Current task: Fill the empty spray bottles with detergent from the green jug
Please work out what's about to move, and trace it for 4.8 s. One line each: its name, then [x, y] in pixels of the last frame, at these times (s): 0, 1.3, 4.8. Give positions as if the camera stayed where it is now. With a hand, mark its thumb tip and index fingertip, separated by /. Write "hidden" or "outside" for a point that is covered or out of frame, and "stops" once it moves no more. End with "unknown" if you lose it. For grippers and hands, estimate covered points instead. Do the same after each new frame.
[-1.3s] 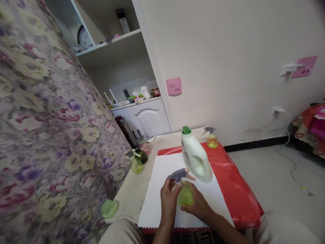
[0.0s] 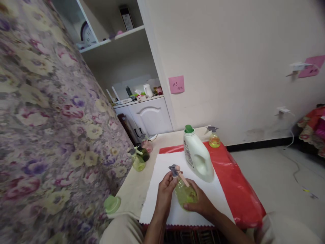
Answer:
yellow spray bottle with pink trigger: [185, 192] [185, 199] [190, 198]
left hand: [177, 177]/[177, 168] [173, 178]/[173, 169] [182, 181]/[183, 181]
right hand: [185, 207]/[184, 181] [191, 196]/[181, 188] unknown

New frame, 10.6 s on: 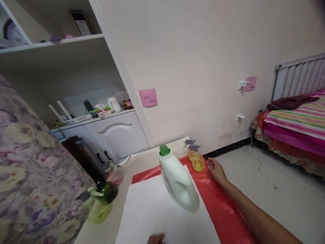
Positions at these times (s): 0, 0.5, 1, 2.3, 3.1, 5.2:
light green ribbed spray bottle: [99, 210] [99, 210] [99, 210] [97, 212] outside outside
gray spray head with green trigger: [88, 195] [88, 195] [88, 195] [84, 199] [152, 232] outside
right hand: [207, 160]/[206, 159] outside outside outside outside outside

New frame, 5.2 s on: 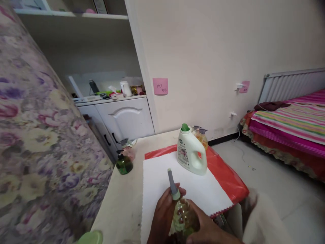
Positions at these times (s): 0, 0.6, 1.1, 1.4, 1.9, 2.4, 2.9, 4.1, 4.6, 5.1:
light green ribbed spray bottle: [183, 218] [185, 222] [195, 219] [195, 185] [181, 182] [181, 182] [181, 181] [177, 182] stops
gray spray head with green trigger: [173, 184] [160, 184] [128, 190] [144, 184] [157, 180] [152, 172] [150, 178] stops
pale green detergent jug: [191, 150] [191, 150] [191, 150] [191, 150] [191, 150] [191, 150] [191, 150] [191, 150] [191, 150] [198, 150]
left hand: [173, 196]/[178, 188] [165, 190]/[168, 184] [127, 194]/[128, 183] [144, 190]/[146, 188] [157, 185]/[160, 183] [153, 178]/[153, 176] [150, 186]/[149, 184] [178, 174]/[180, 168] stops
right hand: outside/[177, 204] outside/[181, 207] outside/[191, 200] [195, 203]/[194, 179] [178, 192]/[183, 171] [179, 192]/[183, 171] [179, 191]/[183, 170] [180, 192]/[184, 169] [202, 151]/[202, 151] unknown

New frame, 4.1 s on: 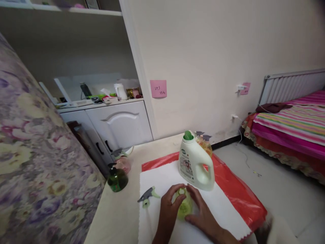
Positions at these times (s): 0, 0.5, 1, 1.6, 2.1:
pale green detergent jug: [195, 163] [195, 163] [205, 163] [223, 165] [244, 199]
right hand: [186, 218]/[189, 186] [211, 164]/[210, 163] unknown

